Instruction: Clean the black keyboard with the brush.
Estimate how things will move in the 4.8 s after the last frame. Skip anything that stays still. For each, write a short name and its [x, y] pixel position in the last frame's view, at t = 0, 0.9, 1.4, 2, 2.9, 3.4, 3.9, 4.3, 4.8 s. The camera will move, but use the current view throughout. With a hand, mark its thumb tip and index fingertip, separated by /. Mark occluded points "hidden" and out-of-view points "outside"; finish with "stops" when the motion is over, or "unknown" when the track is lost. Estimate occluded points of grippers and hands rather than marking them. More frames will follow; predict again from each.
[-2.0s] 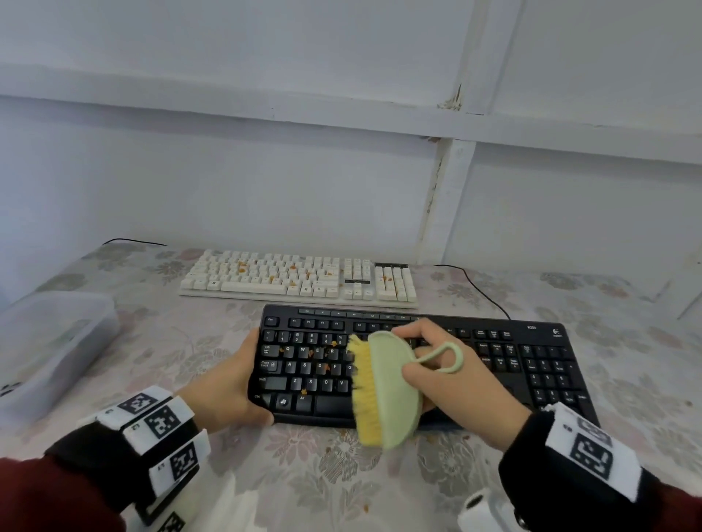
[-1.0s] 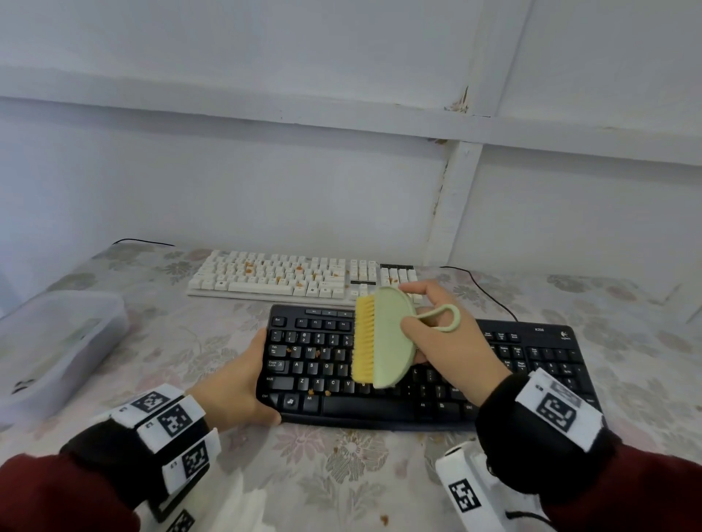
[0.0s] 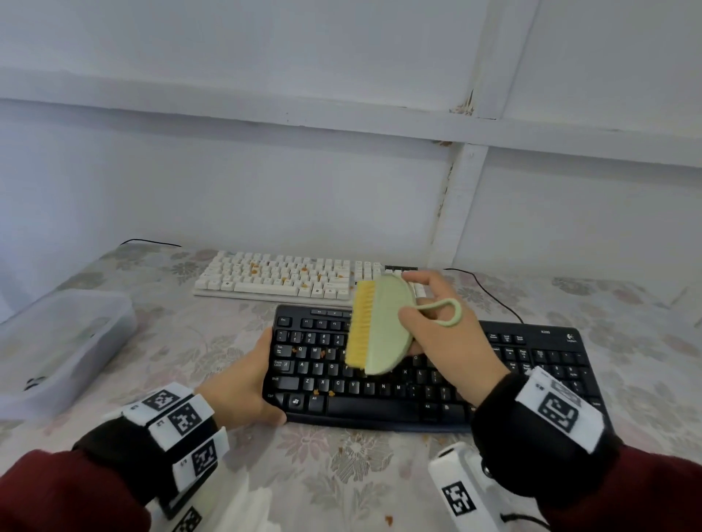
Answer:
light green brush with yellow bristles: [384, 324] [363, 393] [361, 375] [354, 353] [348, 348] [334, 345] [328, 346] [316, 369] [332, 309]
right hand: [399, 311]/[391, 281] [371, 362]/[356, 342] [372, 347]/[360, 326] [367, 333]/[358, 308] [359, 328]/[350, 302] [345, 323]/[337, 299] [337, 325]/[328, 299] [320, 343]/[310, 319] [334, 311]/[320, 295]

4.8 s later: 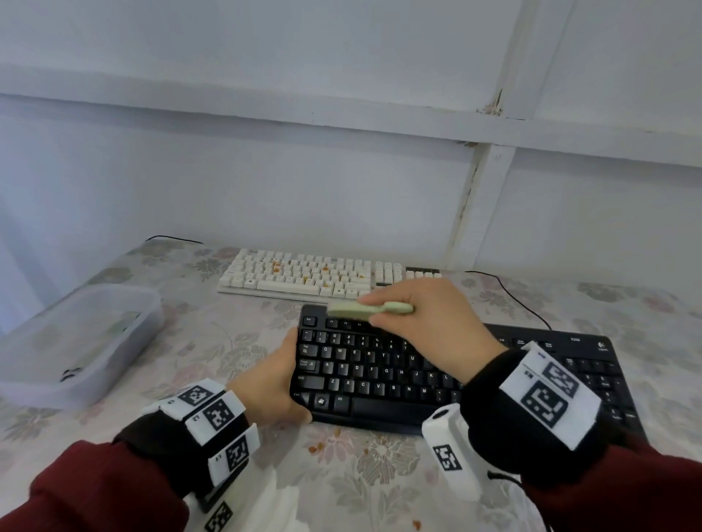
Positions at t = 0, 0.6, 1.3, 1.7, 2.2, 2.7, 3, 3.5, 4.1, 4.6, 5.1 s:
light green brush with yellow bristles: [363, 310] [368, 300] [373, 299] [381, 297] [424, 307] [485, 310] [511, 304] [334, 318] [386, 307] [425, 312] [461, 327]
right hand: [365, 313]/[350, 296] [370, 301]/[361, 287] [364, 282]/[359, 285] [375, 283]/[372, 288] [432, 288]/[429, 291] [496, 289]/[493, 296] [511, 284]/[507, 286] [333, 303]/[332, 312] [382, 292]/[381, 302] [432, 298]/[434, 298] [465, 317]/[468, 322]

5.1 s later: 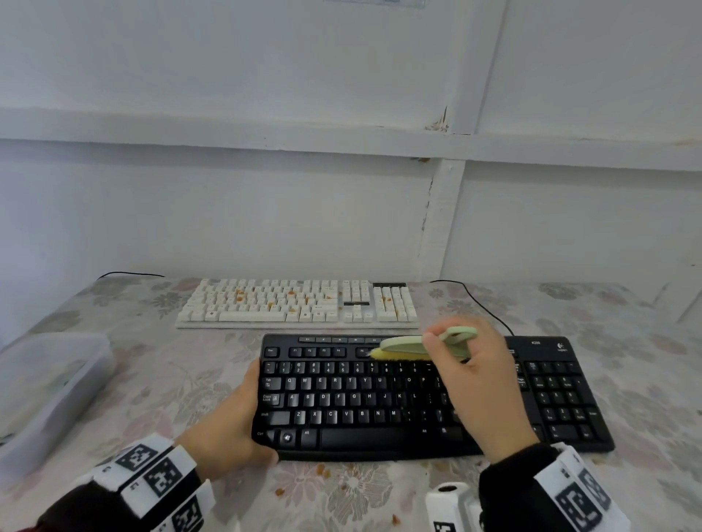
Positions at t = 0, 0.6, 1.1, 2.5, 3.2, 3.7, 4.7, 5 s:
light green brush with yellow bristles: [418, 347] [474, 336] [499, 342] [289, 362] [351, 360] [399, 360] [468, 363] [484, 363]
left hand: [278, 452]/[288, 348] [278, 447]/[286, 350] [276, 449]/[284, 350] [280, 451]/[270, 354] [277, 454]/[272, 354] [279, 455]/[273, 354] [279, 456]/[280, 355] [276, 450]/[282, 358]
right hand: [421, 336]/[424, 342] [489, 319]/[494, 326] [509, 330]/[514, 333] [284, 348]/[285, 353] [351, 350]/[354, 358] [400, 349]/[400, 358] [476, 350]/[486, 359] [494, 351]/[501, 357]

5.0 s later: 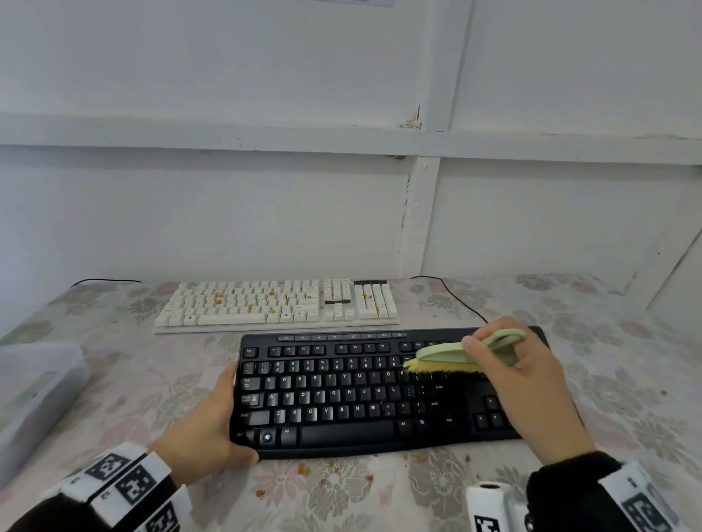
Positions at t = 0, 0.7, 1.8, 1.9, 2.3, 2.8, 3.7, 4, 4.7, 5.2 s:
light green brush with yellow bristles: [456, 354] [509, 347] [303, 368] [265, 377] [283, 372] [321, 380] [382, 382] [430, 365] [457, 372] [515, 364]
right hand: [466, 342]/[472, 348] [524, 334]/[531, 342] [299, 357]/[307, 368] [258, 368]/[265, 364] [279, 364]/[282, 369] [322, 367]/[324, 380] [385, 377]/[385, 377] [439, 360]/[442, 365] [466, 367]/[469, 373] [528, 355]/[532, 359]

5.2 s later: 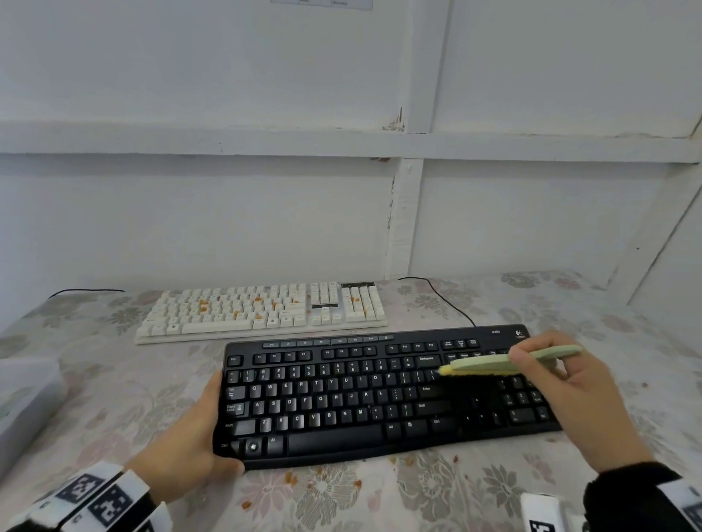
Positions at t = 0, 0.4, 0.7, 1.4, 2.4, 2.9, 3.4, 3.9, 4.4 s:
light green brush with yellow bristles: [499, 363] [532, 365] [547, 368] [265, 410] [320, 405] [368, 404] [395, 407] [439, 401] [467, 392]
right hand: [511, 354]/[515, 358] [543, 348]/[551, 353] [562, 356]/[567, 359] [256, 399]/[258, 401] [323, 400]/[324, 395] [372, 404]/[372, 395] [402, 408]/[403, 401] [442, 399]/[447, 401] [475, 389]/[478, 394]

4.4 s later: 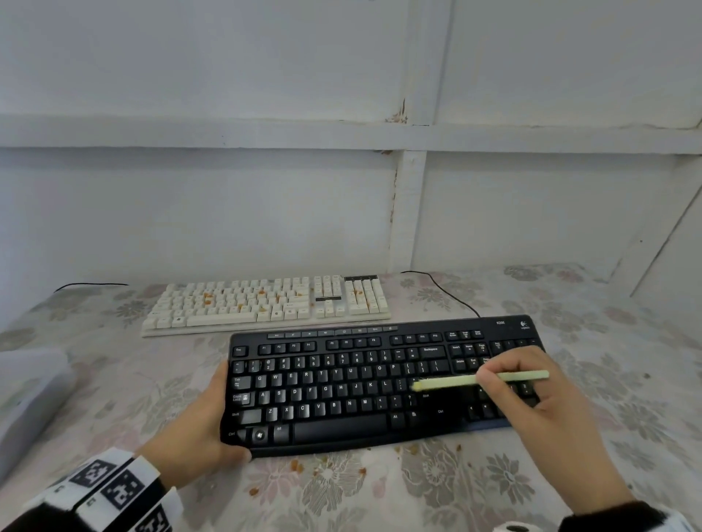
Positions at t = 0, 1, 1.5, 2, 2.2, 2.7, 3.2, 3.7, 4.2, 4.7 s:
light green brush with yellow bristles: [471, 381] [572, 374] [502, 363] [252, 426] [284, 421] [312, 418] [362, 418] [425, 401] [461, 397] [523, 392]
right hand: [478, 378]/[482, 382] [591, 358]/[596, 360] [505, 353]/[510, 358] [245, 428]/[250, 418] [286, 424]/[286, 416] [316, 419]/[316, 416] [369, 421]/[366, 417] [424, 401]/[427, 398] [469, 395]/[474, 401] [536, 379]/[540, 380]

